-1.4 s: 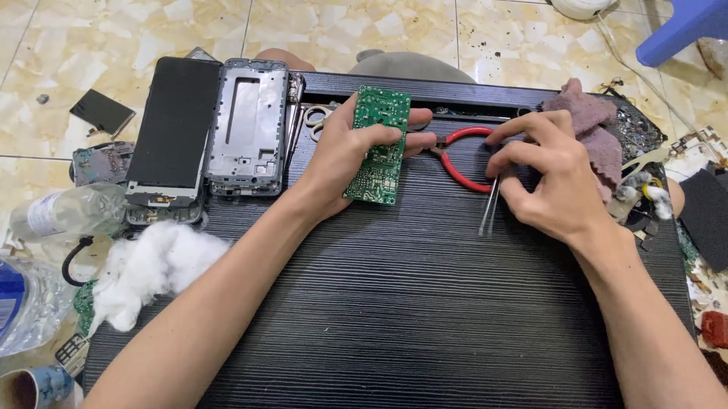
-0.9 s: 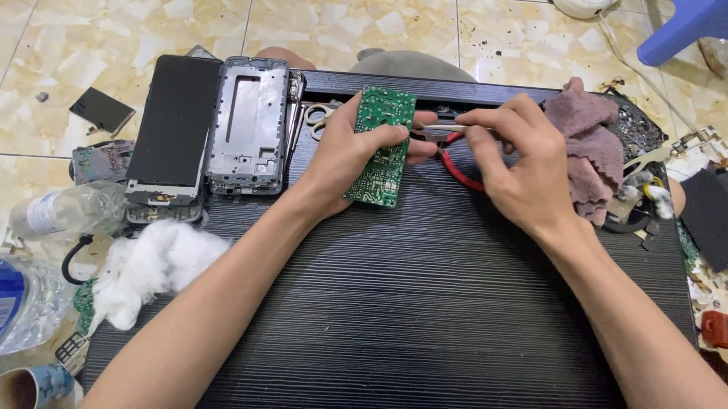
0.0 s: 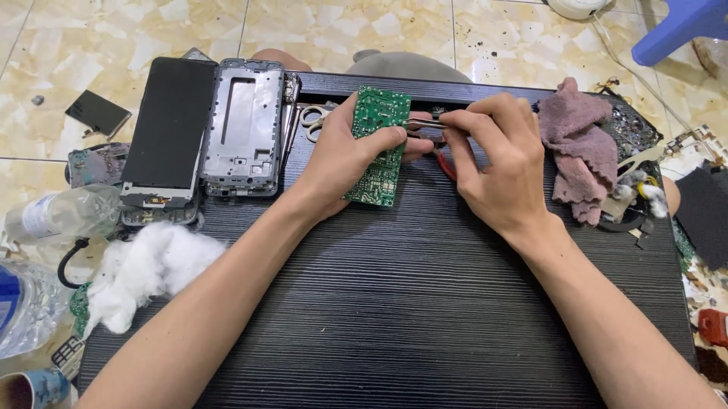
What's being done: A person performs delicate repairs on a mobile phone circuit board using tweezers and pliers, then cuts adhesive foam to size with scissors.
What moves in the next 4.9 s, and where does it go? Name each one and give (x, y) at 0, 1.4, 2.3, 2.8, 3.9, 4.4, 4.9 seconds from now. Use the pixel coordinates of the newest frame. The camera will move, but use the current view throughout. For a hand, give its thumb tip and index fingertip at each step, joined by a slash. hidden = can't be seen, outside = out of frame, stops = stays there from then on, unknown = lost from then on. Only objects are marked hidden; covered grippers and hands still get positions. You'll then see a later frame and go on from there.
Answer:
left hand: (399, 134)/(404, 107) (405, 138)/(409, 109) (405, 139)/(408, 112) (404, 140)/(409, 113) (406, 142)/(407, 113) (406, 141)/(407, 114) (406, 144)/(412, 121)

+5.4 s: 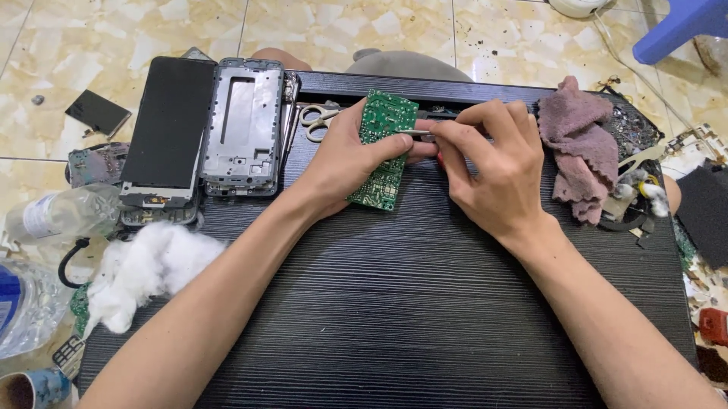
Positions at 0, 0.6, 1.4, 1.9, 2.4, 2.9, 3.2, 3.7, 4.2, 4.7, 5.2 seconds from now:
left hand: (407, 143)/(412, 119) (408, 147)/(415, 121) (408, 144)/(415, 114) (409, 145)/(415, 120) (409, 145)/(415, 117) (407, 144)/(413, 115) (406, 143)/(414, 115) (404, 145)/(411, 115) (405, 147)/(414, 118) (405, 145)/(414, 115) (406, 141)/(412, 103)

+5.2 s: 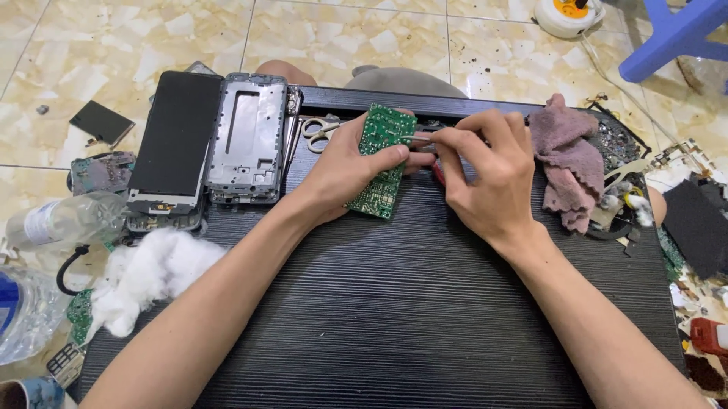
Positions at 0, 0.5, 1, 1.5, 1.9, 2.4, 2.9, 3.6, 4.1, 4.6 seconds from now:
metal tweezers: (453, 140) (451, 141) (459, 134) (456, 138) (460, 134) (458, 135) (481, 134) (485, 143) stops
left hand: (404, 151)/(410, 116) (403, 151)/(411, 117) (402, 148)/(411, 113) (402, 150)/(408, 115) (405, 145)/(411, 127) (406, 147)/(413, 131) (401, 150)/(407, 117) (400, 158)/(411, 123) (398, 163)/(406, 131) (396, 164)/(384, 117)
right hand: (440, 133)/(430, 135) (437, 135)/(429, 138) (447, 127)/(439, 131) (445, 132)/(436, 133) (451, 126)/(442, 128) (448, 129)/(440, 131) (475, 136)/(459, 105) (454, 137)/(445, 124) (445, 134)/(442, 123) (442, 134)/(441, 125)

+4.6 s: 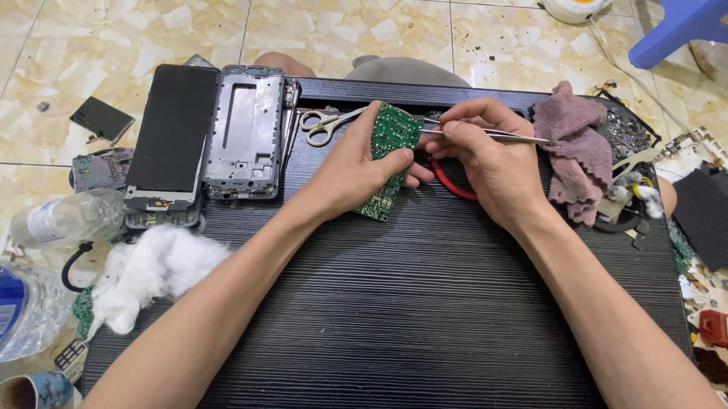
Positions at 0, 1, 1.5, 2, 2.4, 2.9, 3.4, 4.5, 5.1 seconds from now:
metal tweezers: (487, 133) (479, 146) (485, 139) (489, 137) (484, 138) (483, 143) (495, 137) (484, 97) (472, 92)
left hand: (399, 156)/(386, 109) (401, 156)/(395, 102) (408, 150)/(413, 124) (411, 150)/(417, 132) (407, 147)/(410, 125) (415, 146)/(394, 107) (412, 155)/(386, 99) (403, 155)/(413, 137) (410, 160)/(412, 122)
right hand: (445, 124)/(444, 115) (436, 135)/(430, 125) (444, 125)/(443, 114) (448, 118)/(449, 113) (441, 118)/(439, 122) (435, 132)/(434, 123) (457, 133)/(465, 128) (462, 98)/(462, 103) (453, 95)/(449, 111)

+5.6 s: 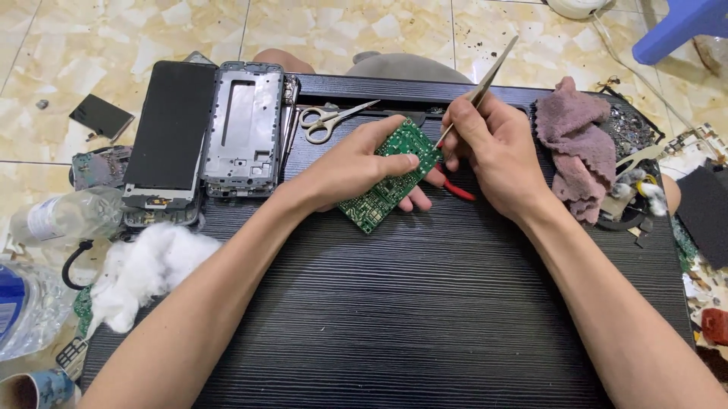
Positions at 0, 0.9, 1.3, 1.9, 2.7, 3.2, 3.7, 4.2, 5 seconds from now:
metal tweezers: (478, 92) (481, 92) (477, 97) (456, 101) (477, 87) (463, 94) (477, 92) stops
left hand: (413, 160)/(420, 130) (410, 157)/(425, 144) (412, 167)/(431, 155) (422, 171)/(438, 151) (411, 158)/(430, 141) (416, 165)/(436, 150) (409, 158)/(426, 135) (411, 157)/(426, 142) (409, 165)/(427, 141)
right hand: (457, 98)/(447, 121) (459, 99)/(447, 123) (460, 103)/(445, 126) (444, 106)/(440, 138) (463, 91)/(449, 122) (450, 102)/(440, 135) (466, 94)/(451, 129) (465, 92)/(447, 118) (469, 89)/(452, 131)

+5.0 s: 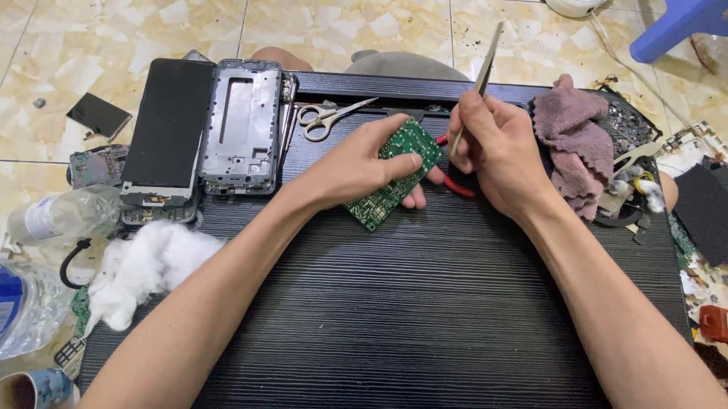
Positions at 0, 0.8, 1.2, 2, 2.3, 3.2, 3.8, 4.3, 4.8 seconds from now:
green circuit board: (392, 174) (391, 157) (393, 158) (402, 160) stops
metal tweezers: (478, 90) (493, 117) (488, 119) (487, 117) (484, 118) (482, 120) (481, 119) (479, 118) (483, 124)
left hand: (410, 164)/(427, 139) (410, 138)/(416, 122) (411, 131)/(409, 119) (419, 135)/(422, 121) (418, 135)/(422, 122) (421, 137)/(425, 127) stops
right hand: (470, 87)/(453, 129) (458, 112)/(462, 107) (457, 116)/(456, 104) (448, 119)/(453, 106) (450, 116)/(457, 105) (449, 122)/(456, 111) (450, 117)/(458, 109) (448, 118)/(456, 110) (444, 123)/(453, 113)

